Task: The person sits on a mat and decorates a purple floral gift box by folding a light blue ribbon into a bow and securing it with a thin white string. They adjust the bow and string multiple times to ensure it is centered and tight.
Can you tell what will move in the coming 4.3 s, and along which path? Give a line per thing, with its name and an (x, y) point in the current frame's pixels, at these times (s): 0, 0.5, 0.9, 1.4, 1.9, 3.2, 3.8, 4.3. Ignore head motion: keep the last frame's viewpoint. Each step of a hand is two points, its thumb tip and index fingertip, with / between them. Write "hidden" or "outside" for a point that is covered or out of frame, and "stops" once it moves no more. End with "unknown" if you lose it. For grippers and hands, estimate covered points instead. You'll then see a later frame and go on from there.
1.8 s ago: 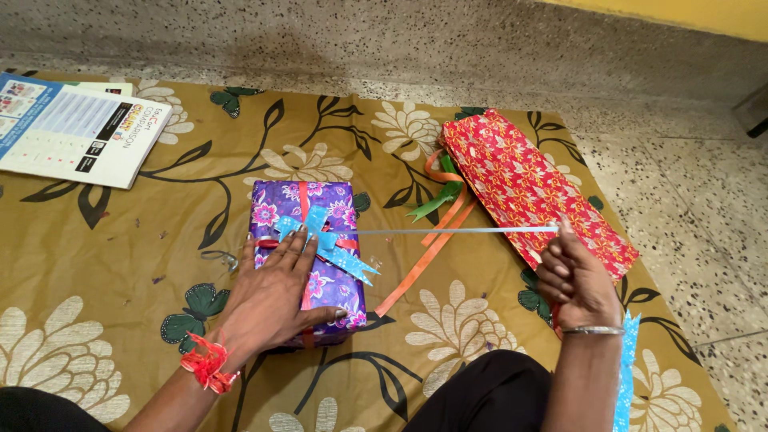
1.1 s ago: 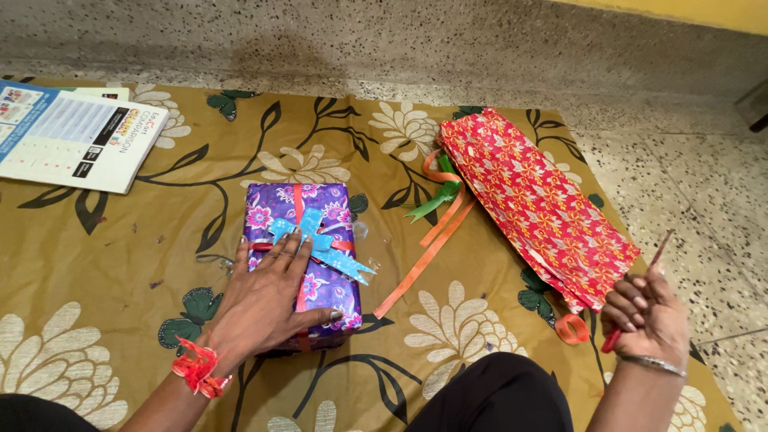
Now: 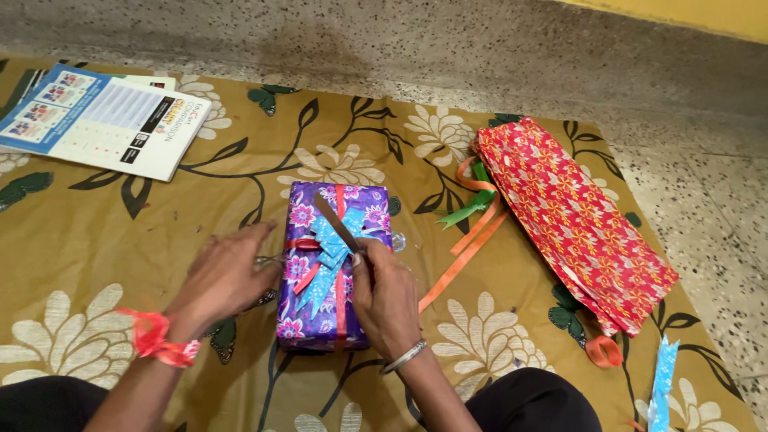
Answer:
small knife with red handle: (356, 248) (362, 256) (414, 248) (409, 271) (397, 247) (394, 247) (404, 256) (383, 250)
thin white ribbon string: (397, 241) (279, 244) (266, 246) (390, 241) (392, 224) (374, 233) (371, 231) (361, 232)
left hand: (276, 262)/(270, 219) (274, 251)/(272, 222) (254, 226)/(257, 207) (358, 301)/(338, 231) (362, 318)/(339, 235) (365, 326)/(341, 235) stops
right hand: (358, 256)/(357, 248) (356, 262)/(360, 235) (404, 248)/(411, 232) (408, 272)/(411, 286) (378, 240)/(394, 234) (368, 240)/(400, 266) (372, 248)/(407, 268) (356, 233)/(385, 260)

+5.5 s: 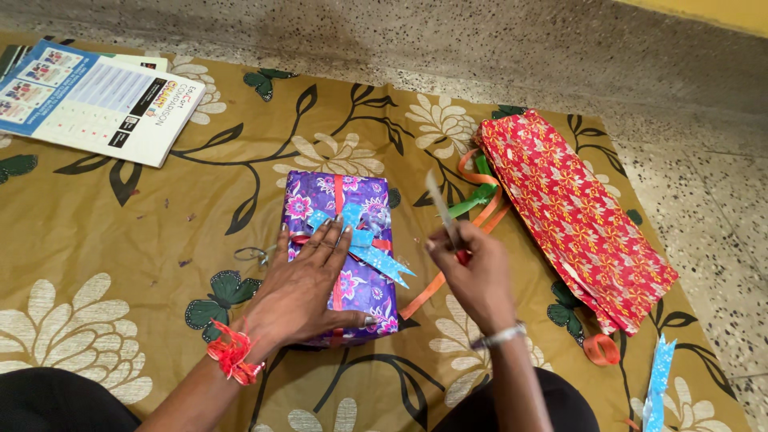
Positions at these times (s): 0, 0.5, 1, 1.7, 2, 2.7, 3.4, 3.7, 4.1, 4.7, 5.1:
small knife with red handle: (454, 235) (429, 230) (470, 310) (528, 302) (425, 278) (420, 264) (389, 229) (381, 236) (385, 210) (569, 215) (724, 261)
thin white ribbon string: (378, 221) (392, 233) (412, 283) (380, 221) (380, 221) (380, 221) (377, 217) (360, 221) (369, 215) (465, 222) (545, 251)
right hand: (427, 243)/(433, 238) (395, 227)/(397, 201) (450, 347)/(417, 290) (511, 316)/(496, 304) (424, 280)/(421, 274) (416, 262)/(419, 247) (385, 231)/(391, 218) (358, 220)/(383, 224) (382, 206)/(384, 232) (572, 202)/(568, 245) (748, 260)/(720, 296)

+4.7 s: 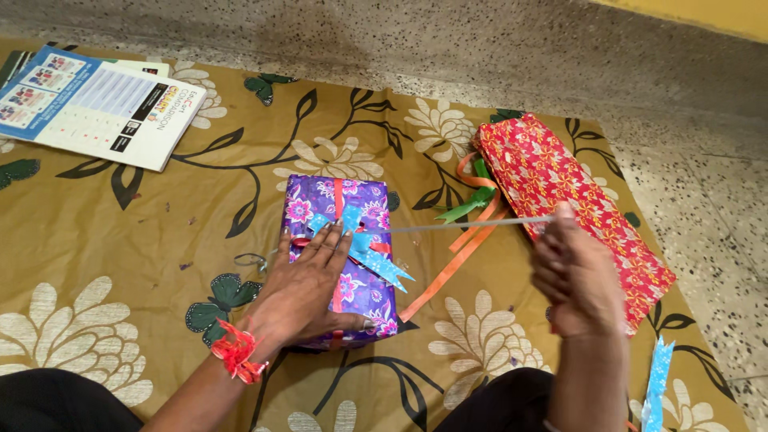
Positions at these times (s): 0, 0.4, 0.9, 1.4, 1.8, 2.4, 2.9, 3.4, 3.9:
small knife with red handle: (564, 218) (717, 264) (618, 249) (410, 222) (521, 225) (408, 260) (388, 234) (412, 218) (425, 215)
thin white ribbon string: (462, 224) (541, 254) (374, 224) (377, 227) (388, 222) (388, 222) (371, 224) (388, 221) (396, 222)
right hand: (568, 206)/(563, 248) (740, 263)/(713, 299) (616, 238)/(615, 263) (382, 226)/(390, 208) (495, 234)/(499, 228) (407, 262)/(411, 283) (366, 225)/(391, 251) (405, 214)/(405, 248) (419, 214)/(427, 254)

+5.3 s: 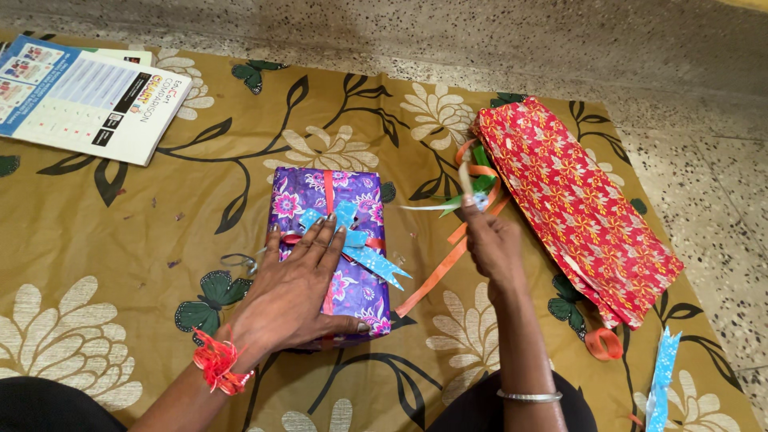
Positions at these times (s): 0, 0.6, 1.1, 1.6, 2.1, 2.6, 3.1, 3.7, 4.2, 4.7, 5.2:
small knife with red handle: (469, 203) (497, 202) (500, 203) (548, 204) (548, 202) (574, 206) (628, 216) (617, 211) (649, 227) (653, 226) (657, 231)
thin white ribbon string: (422, 208) (426, 200) (430, 226) (456, 213) (453, 213) (467, 209) (488, 224) (484, 219) (495, 232) stops
right hand: (468, 202)/(470, 237) (497, 197)/(500, 240) (498, 198)/(503, 242) (548, 198)/(547, 243) (546, 201)/(547, 240) (576, 201)/(571, 246) (626, 209)/(619, 253) (617, 209)/(611, 255) (649, 222)/(637, 264) (651, 222)/(639, 263) (656, 229)/(641, 265)

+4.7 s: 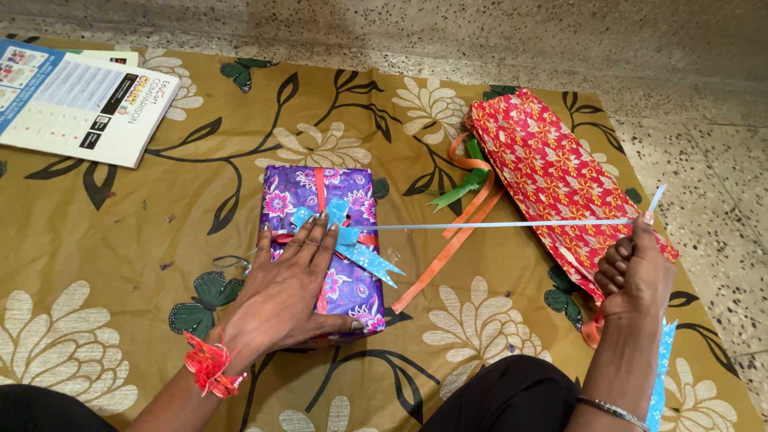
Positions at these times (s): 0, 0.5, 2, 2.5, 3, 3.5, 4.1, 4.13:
small knife with red handle: (648, 217) (652, 223) (372, 298) (449, 228) (422, 225) (363, 300) (436, 245) (444, 237)
thin white ribbon string: (492, 224) (497, 227) (385, 237) (385, 237) (384, 229) (347, 291) (374, 244) (374, 244)
right hand: (646, 214)/(634, 255) (652, 220)/(637, 257) (348, 307)/(386, 320) (421, 253)/(422, 235) (389, 248)/(389, 221) (363, 322)/(345, 263) (410, 281)/(418, 259) (418, 277)/(426, 254)

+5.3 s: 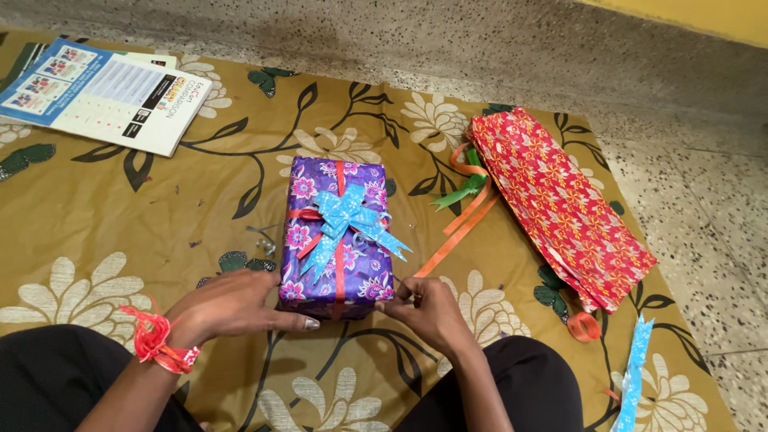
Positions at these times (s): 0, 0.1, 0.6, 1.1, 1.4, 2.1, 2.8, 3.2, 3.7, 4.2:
purple floral gift box with blue bow: (337, 238) (340, 237) (369, 231) stops
small knife with red handle: (406, 292) (410, 292) (473, 256) (415, 251) (388, 264) (365, 235) (356, 240) (351, 229) (355, 233) (348, 229)
thin white ribbon string: (264, 240) (264, 240) (289, 242) (312, 245) (312, 211) (317, 209) (317, 209) (321, 226) (319, 237) (320, 233)
left hand: (311, 329)/(306, 283) (316, 332)/(305, 289) (350, 312)/(331, 280) (318, 258)/(309, 242) (297, 220)/(288, 225) (303, 220)/(300, 207) (305, 220)/(300, 208) (303, 243)/(295, 220) (355, 212)/(333, 138) (347, 218)/(333, 144)
right hand: (381, 308)/(400, 311) (385, 306)/(402, 309) (447, 256)/(451, 267) (415, 262)/(409, 250) (389, 272)/(383, 257) (355, 238)/(355, 204) (351, 240)/(359, 209) (349, 237)/(345, 211) stops

